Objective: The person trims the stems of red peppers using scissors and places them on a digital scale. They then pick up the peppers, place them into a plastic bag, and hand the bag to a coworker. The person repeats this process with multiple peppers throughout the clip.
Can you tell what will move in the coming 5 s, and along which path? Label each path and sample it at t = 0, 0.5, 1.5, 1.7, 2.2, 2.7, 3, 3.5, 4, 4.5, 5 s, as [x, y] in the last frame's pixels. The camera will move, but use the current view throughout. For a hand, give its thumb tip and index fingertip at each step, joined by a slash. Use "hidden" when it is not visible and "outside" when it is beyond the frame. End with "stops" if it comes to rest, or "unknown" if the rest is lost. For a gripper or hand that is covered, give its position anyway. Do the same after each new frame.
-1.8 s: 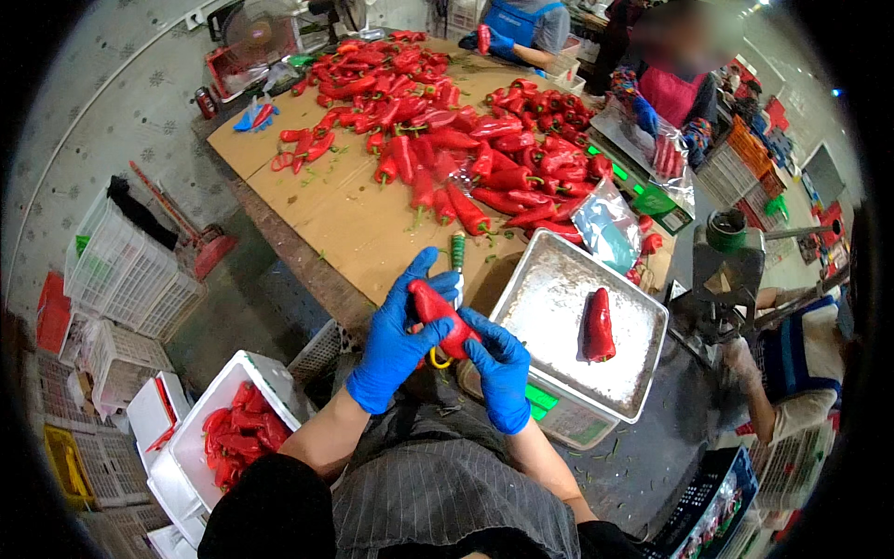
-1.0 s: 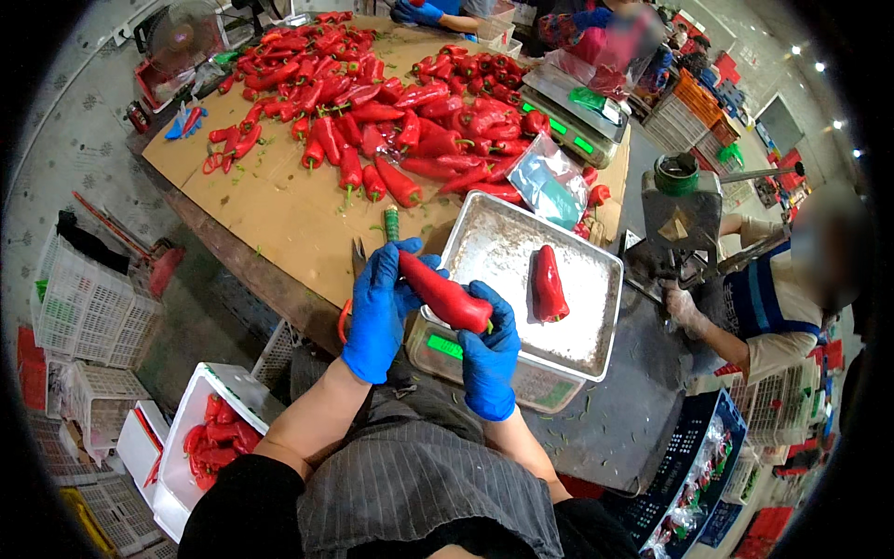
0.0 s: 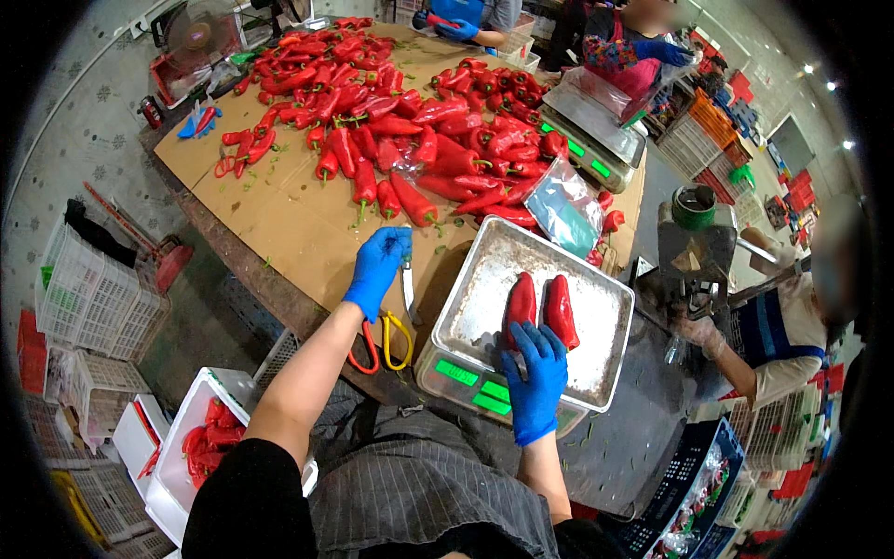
large red pepper: [342, 150] [342, 150] [343, 148] [343, 158] [377, 314] [378, 350] [350, 343] [296, 343] [271, 300] stops
scissors with red and yellow handles: [379, 326] [379, 326] [379, 326] [379, 326] [379, 326] [379, 326] [379, 326] [375, 317] [367, 317] [363, 340] [376, 317]
left hand: [404, 238]/[407, 230] [389, 188]/[370, 169] [359, 172]/[353, 168] [344, 185]/[338, 182] [366, 319]/[362, 276] [362, 316]/[366, 283] [310, 296]/[330, 257] [350, 330]/[326, 269] [237, 289]/[253, 264] [236, 297]/[249, 277] [243, 301]/[255, 283]
right hand: [515, 354]/[522, 327] [507, 378]/[509, 358] [476, 380]/[470, 361] [470, 381]/[462, 363] [443, 325]/[458, 277] [416, 352]/[440, 300] [416, 344]/[425, 304] [372, 352]/[383, 312] [374, 347]/[380, 321] [358, 371]/[375, 341] [361, 340]/[370, 343]

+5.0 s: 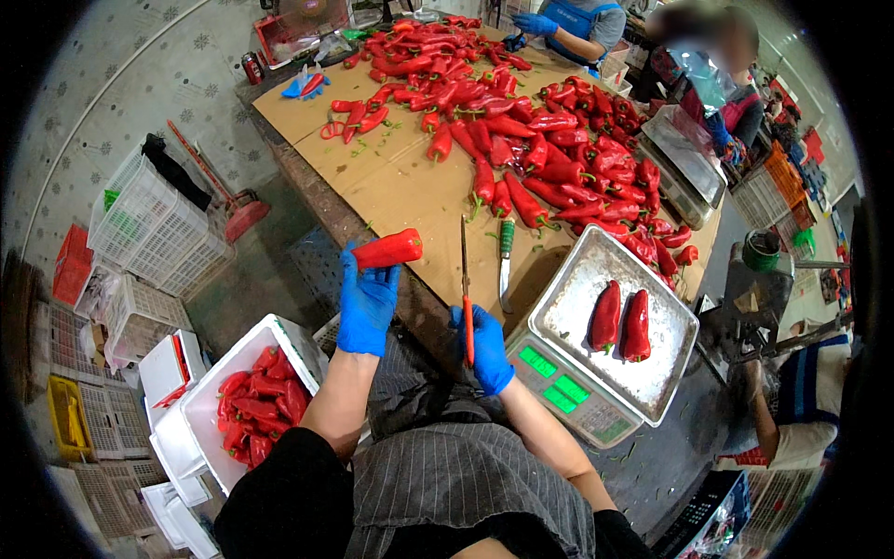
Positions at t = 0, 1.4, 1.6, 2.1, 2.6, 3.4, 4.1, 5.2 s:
large red pepper: [387, 250] [520, 316] [524, 322] [527, 334] [535, 342] [623, 316] [630, 320] [630, 320]
scissors with red and yellow handles: [467, 298] [473, 278] stops
left hand: [343, 255]/[355, 242] [502, 280]/[506, 262] [501, 285]/[511, 275] [513, 302]/[515, 278] [523, 317]/[520, 279] [504, 296]/[500, 272] [477, 285]/[474, 267] [471, 299]/[480, 267]
right hand: [449, 316]/[454, 321] [563, 347]/[522, 328] [562, 347]/[521, 330] [561, 365]/[532, 341] [546, 384]/[536, 360] [604, 360]/[634, 338] [667, 390]/[677, 381] [649, 379]/[670, 365]

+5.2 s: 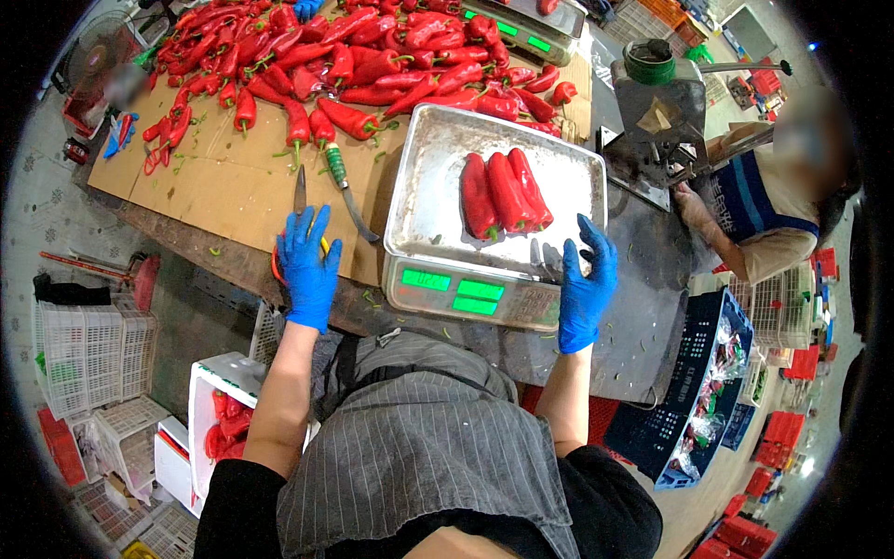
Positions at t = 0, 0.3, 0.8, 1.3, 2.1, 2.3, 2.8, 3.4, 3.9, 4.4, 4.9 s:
left hand: [337, 245]/[326, 210] [395, 211]/[393, 173] [341, 197]/[342, 175] [320, 192]/[316, 166] [255, 208]/[243, 192] [260, 207]/[247, 189] [260, 208]/[248, 192] [258, 208]/[247, 193] [250, 209]/[240, 195] stops
right hand: [567, 246]/[586, 222] [482, 234]/[529, 178] [463, 228]/[493, 168] unknown

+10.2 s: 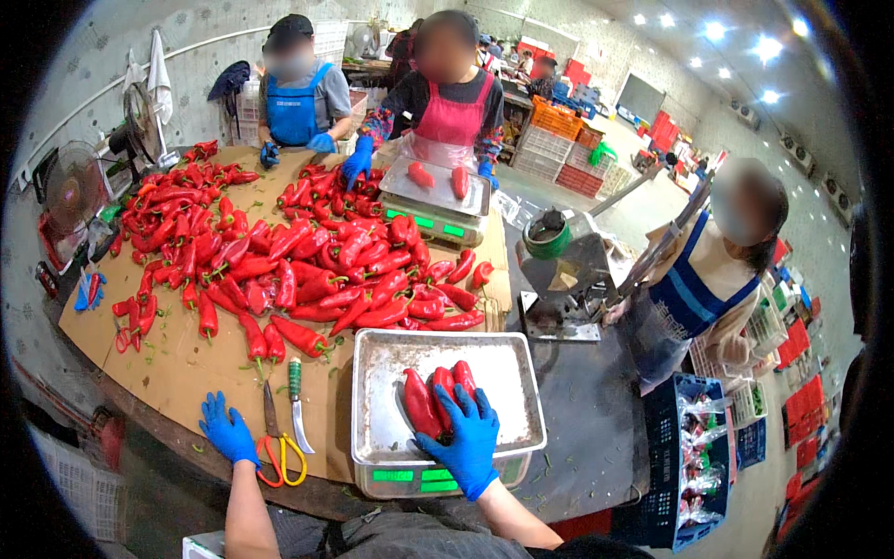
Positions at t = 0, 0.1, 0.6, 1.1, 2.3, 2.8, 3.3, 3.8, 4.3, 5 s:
left hand: [230, 414]/[218, 396] [230, 416]/[218, 398] [229, 417]/[218, 400] [228, 419]/[217, 402] [233, 417]/[221, 400] [221, 408]/[214, 396] [216, 399]/[206, 386] [215, 399]/[207, 386] [215, 404]/[205, 392] [219, 407]/[211, 393]
right hand: [419, 439]/[439, 391] [419, 440]/[440, 392] [421, 441]/[441, 394] [419, 444]/[440, 396] [454, 444]/[485, 393] [569, 465]/[582, 447] [545, 469]/[565, 452] unknown

